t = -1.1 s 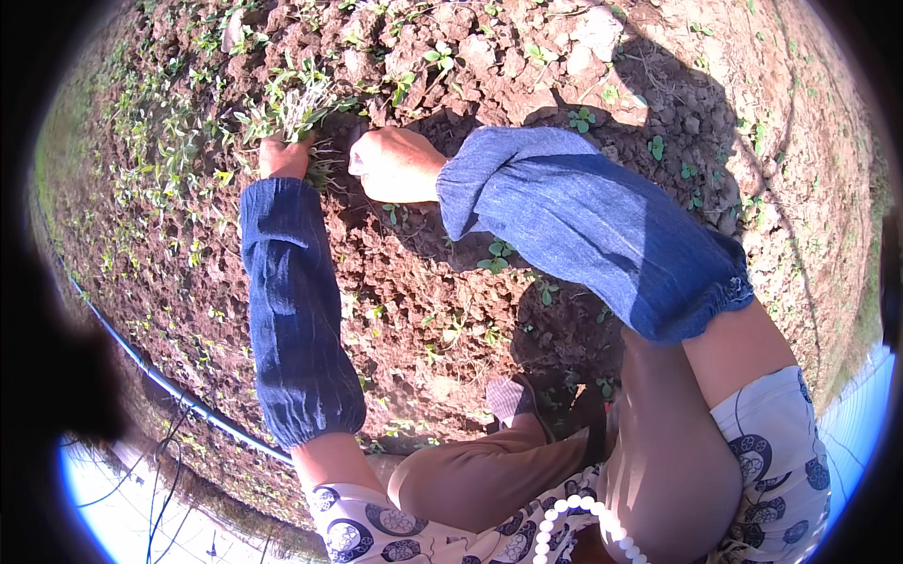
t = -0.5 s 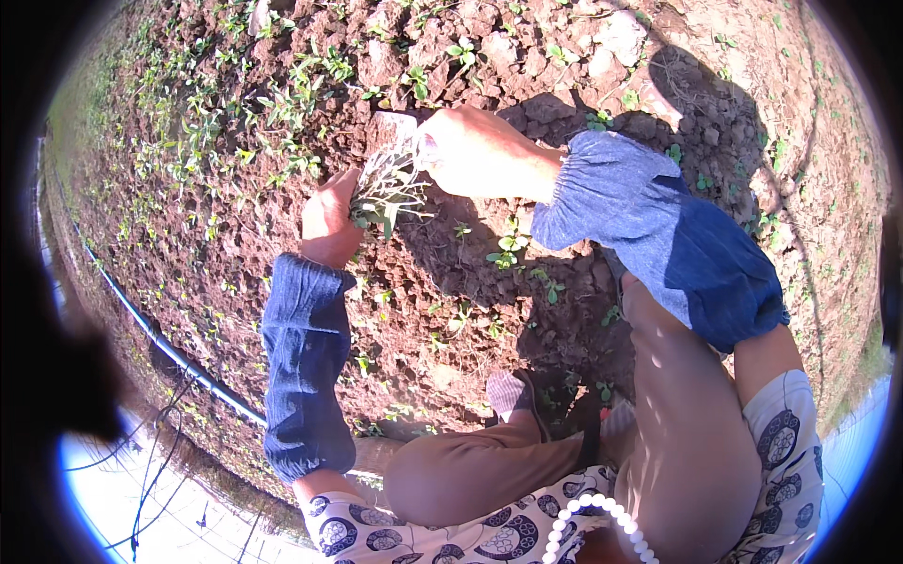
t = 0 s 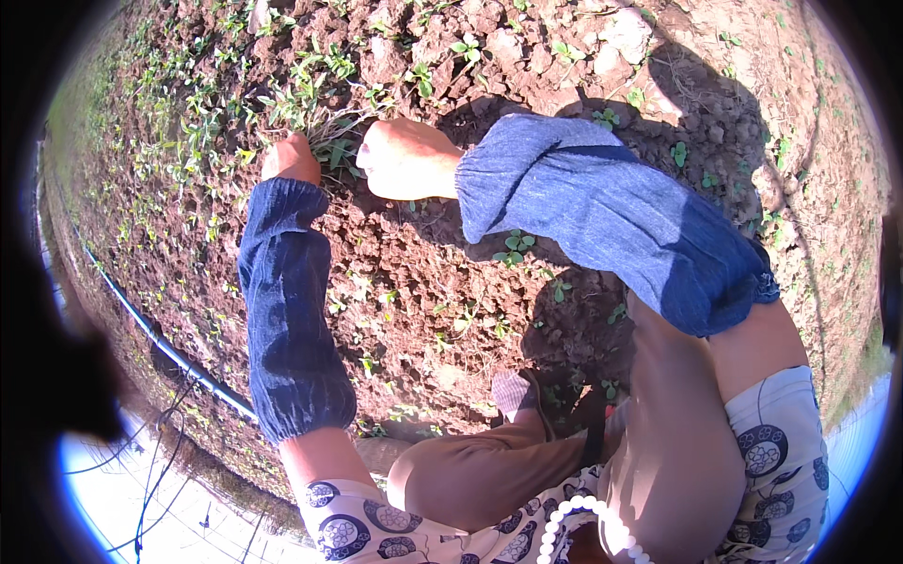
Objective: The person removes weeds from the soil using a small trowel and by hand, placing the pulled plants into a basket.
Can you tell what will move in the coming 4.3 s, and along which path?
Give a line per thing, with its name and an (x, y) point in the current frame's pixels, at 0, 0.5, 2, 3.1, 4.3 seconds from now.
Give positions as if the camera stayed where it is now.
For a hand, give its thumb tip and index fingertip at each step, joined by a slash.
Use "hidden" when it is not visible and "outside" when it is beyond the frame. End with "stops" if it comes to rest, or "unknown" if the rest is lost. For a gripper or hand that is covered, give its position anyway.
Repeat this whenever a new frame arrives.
small metal trowel: hidden hidden (394, 120) (400, 135) (469, 146)
bunch of green weeds with pale roots: (313, 127) (292, 147) (353, 132) (292, 160) (396, 120)
left hand: (305, 155)/(300, 146) (309, 162)/(306, 150) (317, 150)/(330, 114) (290, 176)/(280, 161) (373, 146)/(359, 104)
right hand: (379, 168)/(388, 174) (395, 167)/(404, 173) (423, 139)/(428, 142) (434, 159)/(433, 157) (520, 178)/(518, 172)

